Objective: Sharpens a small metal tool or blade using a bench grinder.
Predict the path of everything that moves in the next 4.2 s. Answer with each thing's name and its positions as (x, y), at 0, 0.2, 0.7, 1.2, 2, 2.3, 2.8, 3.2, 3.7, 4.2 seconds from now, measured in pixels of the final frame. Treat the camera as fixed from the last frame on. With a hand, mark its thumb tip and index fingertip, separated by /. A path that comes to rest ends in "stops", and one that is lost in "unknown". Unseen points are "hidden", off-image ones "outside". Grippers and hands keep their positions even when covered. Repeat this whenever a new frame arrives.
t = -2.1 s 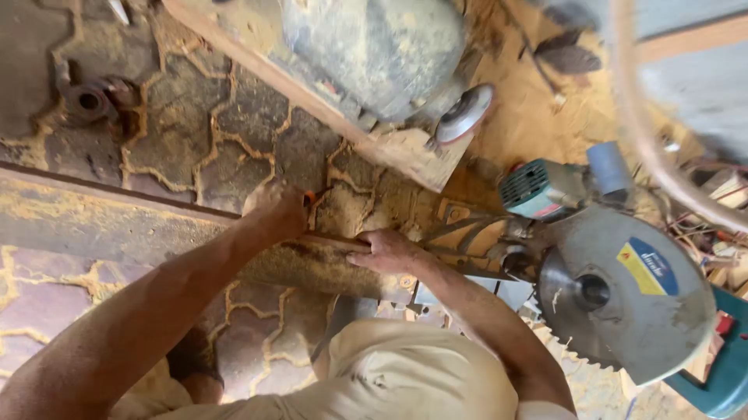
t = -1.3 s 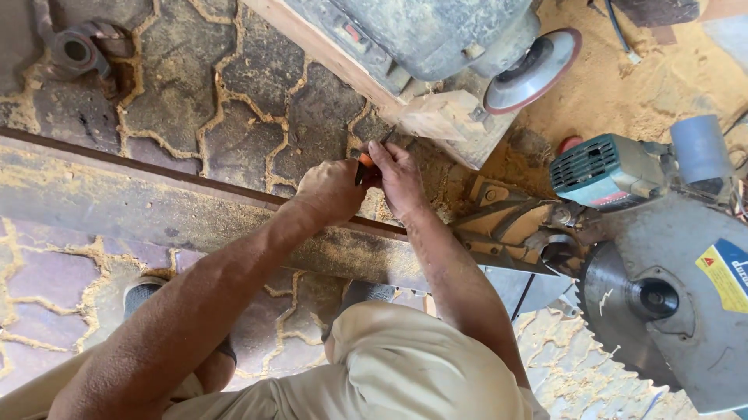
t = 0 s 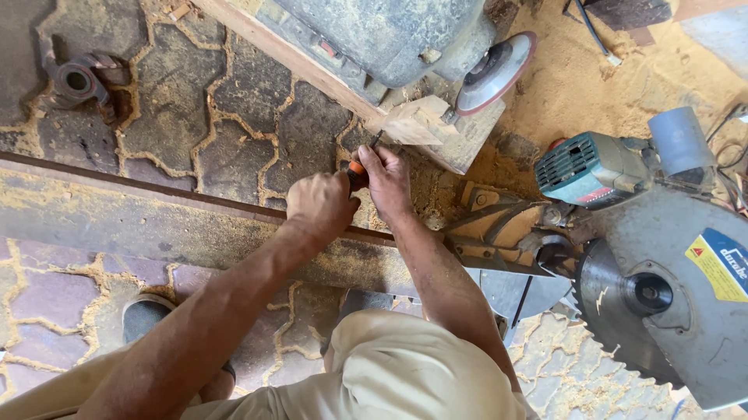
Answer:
left hand: (355, 201)/(335, 191) (352, 193)/(338, 192) (348, 188)/(341, 187) (349, 179)/(342, 180) (344, 188)/(339, 183) (346, 191)/(340, 183) (349, 178)/(349, 175) (357, 167)/(343, 170) (358, 184)/(348, 184) (354, 182)/(345, 182)
right hand: (364, 150)/(356, 156) (352, 169)/(343, 166) (354, 166)/(349, 172) (353, 161)/(351, 168) (358, 153)/(350, 164) (357, 152)/(350, 158) (356, 211)/(368, 238) (362, 206)/(361, 217) (362, 143)/(345, 149) (363, 141)/(351, 144)

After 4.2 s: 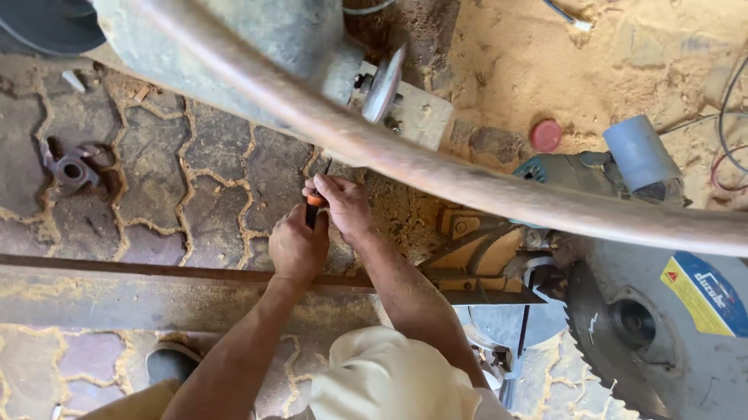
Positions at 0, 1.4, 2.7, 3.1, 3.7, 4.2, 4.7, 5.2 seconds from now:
screwdriver with black and orange handle: (316, 199) (319, 197) (323, 193) (326, 191) (333, 189) (330, 184) stops
left hand: (324, 218)/(315, 219) (326, 215)/(315, 218) (330, 214)/(323, 218) (333, 212)/(328, 222) (338, 209)/(332, 202) (332, 211)/(321, 201) (331, 212)/(324, 202) (335, 207)/(329, 201)
right hand: (319, 179)/(312, 182) (325, 169)/(319, 170) (330, 161)/(321, 160) (329, 165)/(327, 172) (333, 164)/(325, 169) (335, 158)/(327, 164) stops

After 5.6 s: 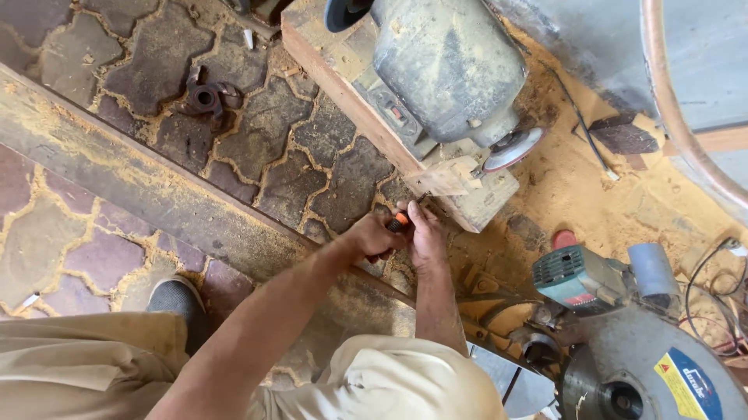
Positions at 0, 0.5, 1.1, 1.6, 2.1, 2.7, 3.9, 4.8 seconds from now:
left hand: (404, 246)/(400, 238) (398, 248)/(395, 240) (389, 236)/(383, 229) (388, 236)/(383, 223) (391, 235)/(384, 225) (394, 243)/(389, 238) (404, 241)/(398, 238) (392, 234)/(380, 234)
right hand: (413, 204)/(402, 204) (413, 199)/(402, 201) (412, 199)/(401, 200) (410, 197)/(402, 199) (415, 197)/(405, 197) (419, 199)/(408, 198) (406, 200)/(402, 208) (443, 203)/(452, 200)

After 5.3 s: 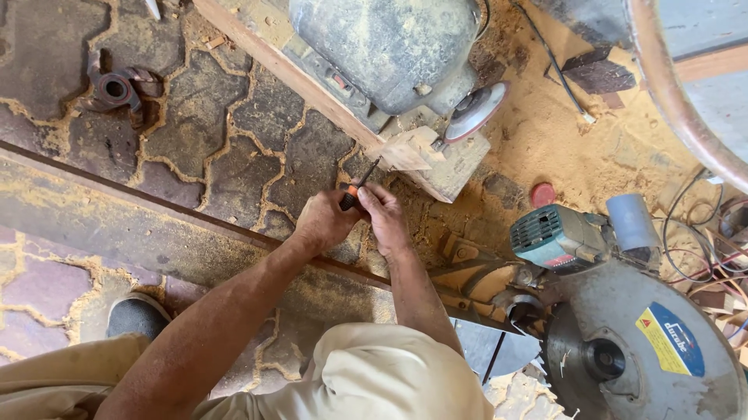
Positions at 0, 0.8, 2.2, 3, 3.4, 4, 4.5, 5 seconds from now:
left hand: (362, 210)/(352, 213) (357, 209)/(344, 207) (353, 222)/(352, 214) (354, 234)/(350, 223) (356, 232)/(349, 225) (360, 222)/(353, 221) (359, 223)/(356, 216) (341, 215)/(339, 201)
right hand: (362, 194)/(356, 188) (363, 194)/(358, 185) (355, 196)/(348, 181) (351, 191)/(361, 194) (352, 191)/(357, 190) (352, 189)/(358, 188) (356, 193)/(358, 194) (424, 162)/(435, 150)

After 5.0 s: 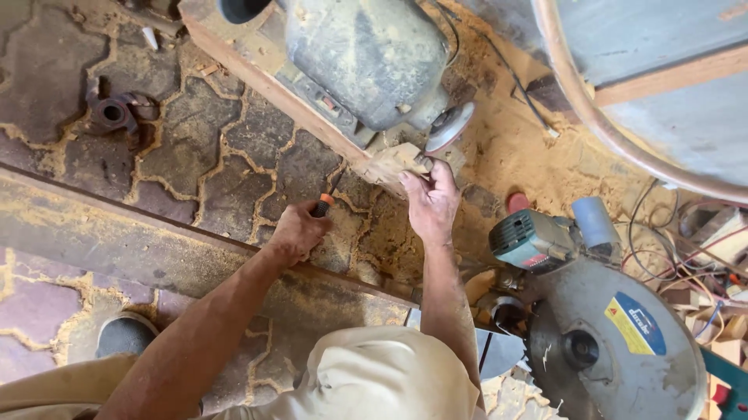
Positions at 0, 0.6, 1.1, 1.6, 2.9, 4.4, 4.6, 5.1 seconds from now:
screwdriver with black and orange handle: (326, 199) (328, 201) (337, 204) (338, 203) (341, 206) (335, 200) stops
left hand: (328, 225)/(326, 213) (327, 223)/(323, 211) (334, 224)/(328, 226) (335, 223)/(326, 228) (340, 221)/(333, 228) (332, 226)/(325, 208) (336, 229)/(331, 213) (340, 223)/(339, 213)
right hand: (405, 172)/(415, 161) (366, 180)/(352, 179) (357, 189)/(347, 179) (356, 190)/(348, 181) (356, 192)/(349, 186) (331, 197)/(332, 199) (331, 196)/(335, 198) (339, 200)/(335, 194)

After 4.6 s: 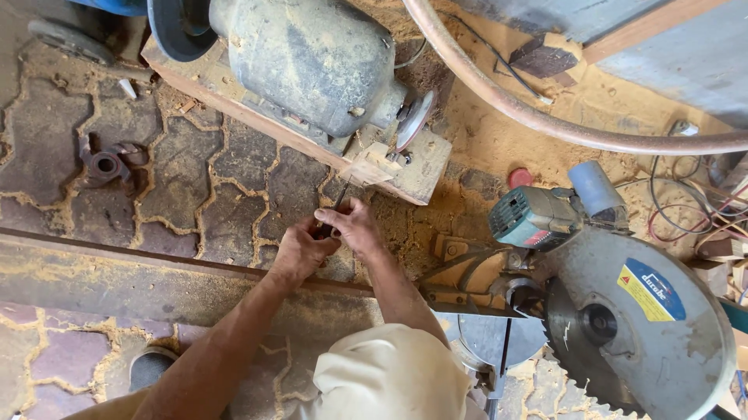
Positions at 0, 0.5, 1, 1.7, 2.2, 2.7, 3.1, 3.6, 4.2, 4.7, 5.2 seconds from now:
left hand: (332, 244)/(326, 228) (335, 237)/(334, 227) (336, 236)/(334, 225) (334, 233)/(335, 224) stops
right hand: (321, 211)/(328, 213) (329, 214)/(326, 208) (322, 212)/(329, 209) (328, 207)/(342, 208) (389, 172)/(402, 164) (387, 177)/(398, 162) (384, 176)/(395, 159) (387, 182)/(396, 169) (350, 187)/(351, 190) (351, 184)/(348, 189) (384, 175)/(393, 163)

